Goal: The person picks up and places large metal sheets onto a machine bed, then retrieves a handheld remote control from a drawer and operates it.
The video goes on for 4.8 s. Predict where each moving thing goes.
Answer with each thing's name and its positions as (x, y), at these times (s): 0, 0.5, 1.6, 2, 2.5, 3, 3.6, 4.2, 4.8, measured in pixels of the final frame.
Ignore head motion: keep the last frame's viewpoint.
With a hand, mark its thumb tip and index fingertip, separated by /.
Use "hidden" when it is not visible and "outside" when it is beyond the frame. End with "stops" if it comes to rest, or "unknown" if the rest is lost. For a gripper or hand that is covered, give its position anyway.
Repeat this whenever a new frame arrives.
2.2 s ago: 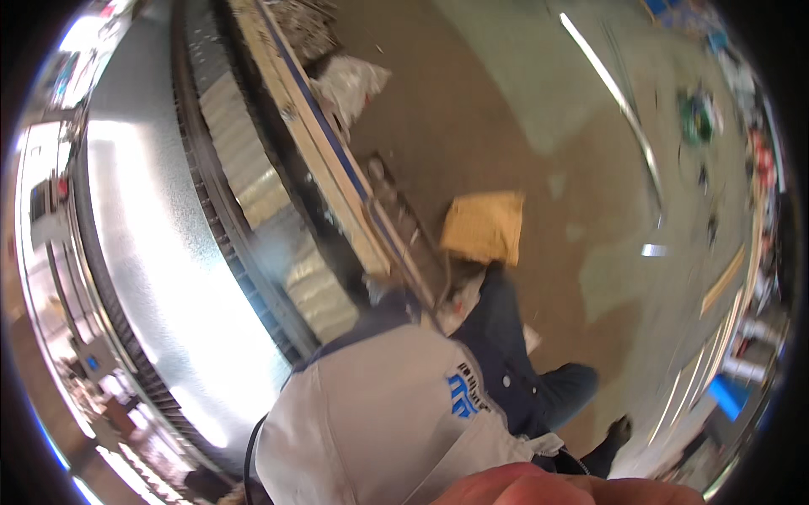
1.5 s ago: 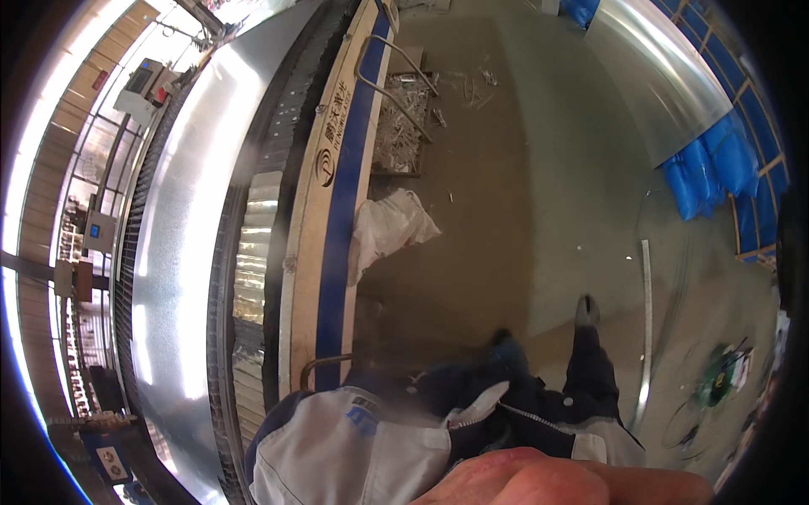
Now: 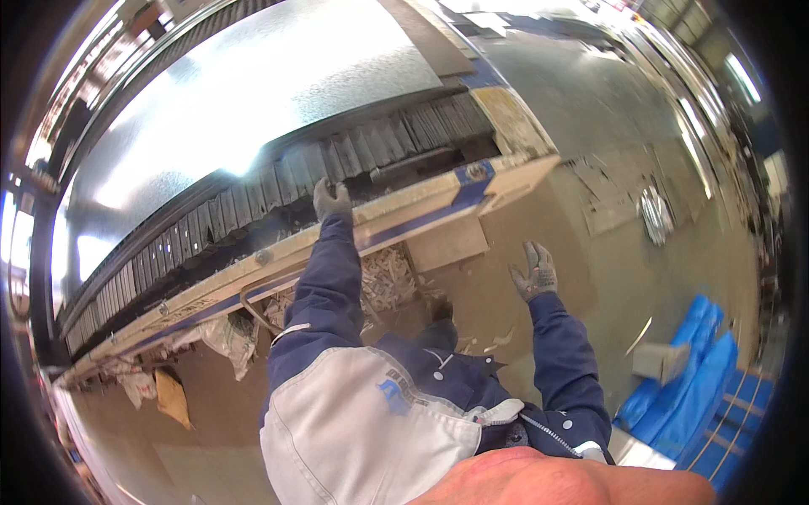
large galvanized metal sheet: (234, 107) (269, 76) (309, 54) (347, 25) (364, 40) (364, 40) (314, 6) (312, 8) (279, 22)
left hand: (339, 186)/(326, 179) (332, 104)/(311, 111) (288, 98)/(275, 100) (428, 97)/(412, 92) (492, 116)/(473, 112) (492, 117)/(472, 116) (366, 95)/(369, 113) (422, 66)/(430, 78) (352, 91)/(364, 102)
right hand: (515, 269)/(528, 244) (419, 102)/(410, 79) (382, 83)/(371, 76) (389, 79)/(375, 75) (515, 68)/(507, 73) (471, 32)/(463, 37) (368, 20)/(361, 24) (382, 15)/(382, 22) (328, 17)/(324, 26)

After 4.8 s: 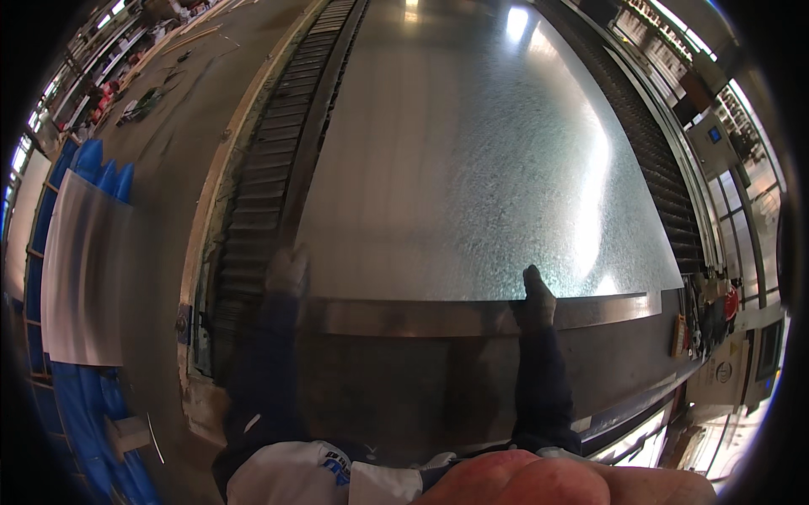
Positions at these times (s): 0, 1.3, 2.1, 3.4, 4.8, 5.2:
large galvanized metal sheet: (461, 145) (433, 166) (449, 219) (435, 235) (451, 154) (449, 170)
long narrow metal strip: (290, 280) (290, 280) (415, 298) (431, 389) stops
left hand: (302, 248)/(298, 263) (311, 225)/(304, 233) (327, 291)/(302, 255) (317, 275)/(311, 243) (315, 271)/(302, 254) (318, 274)/(305, 259)
right hand: (535, 273)/(529, 268) (520, 275)/(531, 250) (497, 304)/(502, 294) (459, 278)/(462, 252) (467, 280)/(485, 254) (480, 268)/(497, 256)

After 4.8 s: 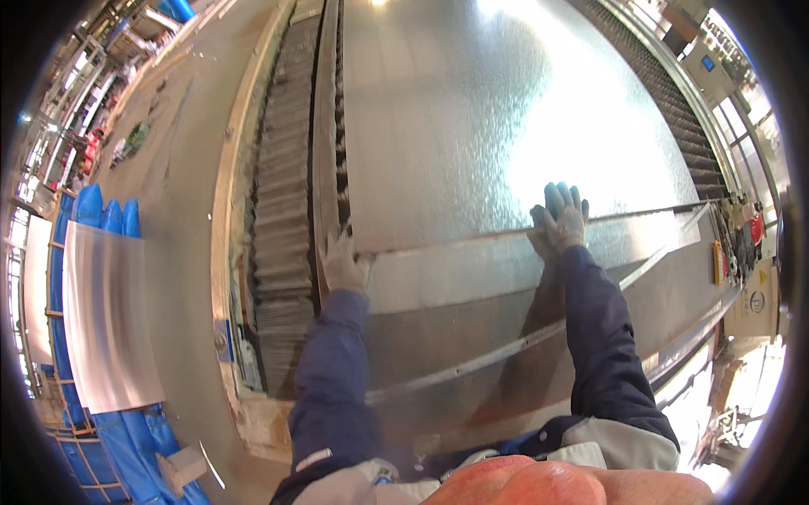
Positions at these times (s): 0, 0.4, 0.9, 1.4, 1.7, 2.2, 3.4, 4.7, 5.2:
large galvanized metal sheet: (487, 107) (485, 125) (482, 111) (501, 101) (501, 101) (501, 101) (501, 101) hidden hidden
left hand: (375, 248)/(356, 233) (379, 249)/(359, 238) (380, 249)/(358, 235) (369, 245)/(344, 226) (424, 297)/(408, 270) (593, 374)/(603, 356) (714, 318)/(710, 316) (767, 257)/(764, 251) (768, 258)/(766, 253)
right hand: (536, 225)/(546, 197) (540, 213)/(552, 199) (541, 217)/(554, 206) (496, 375)/(500, 355) (545, 466)/(544, 458) (602, 458)/(599, 454) (714, 378)/(712, 379) (770, 295)/(773, 297) (769, 296)/(772, 293)

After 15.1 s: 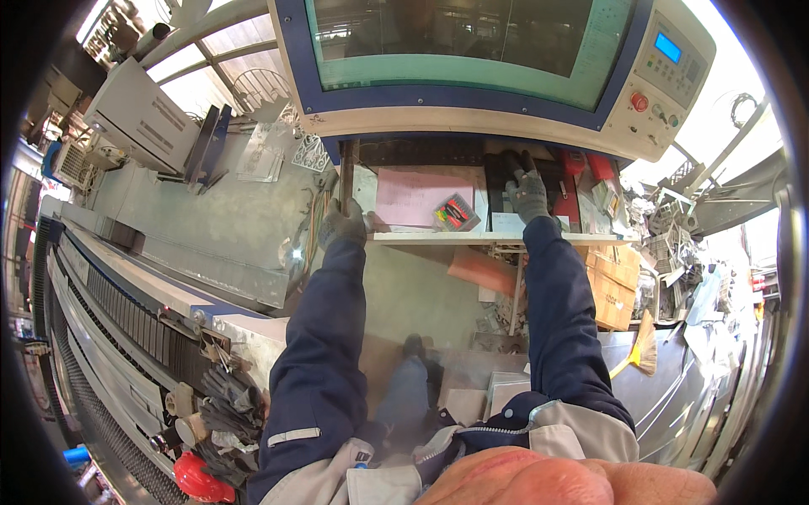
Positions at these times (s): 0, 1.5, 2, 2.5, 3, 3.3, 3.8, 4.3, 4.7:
right hand: (512, 184)/(511, 160) (513, 183)/(511, 154) (512, 184)/(511, 155) (510, 183)/(512, 162) (517, 181)/(520, 154) (517, 179)/(520, 151) (516, 176)/(527, 156) (517, 176)/(527, 153) (514, 185)/(517, 160)

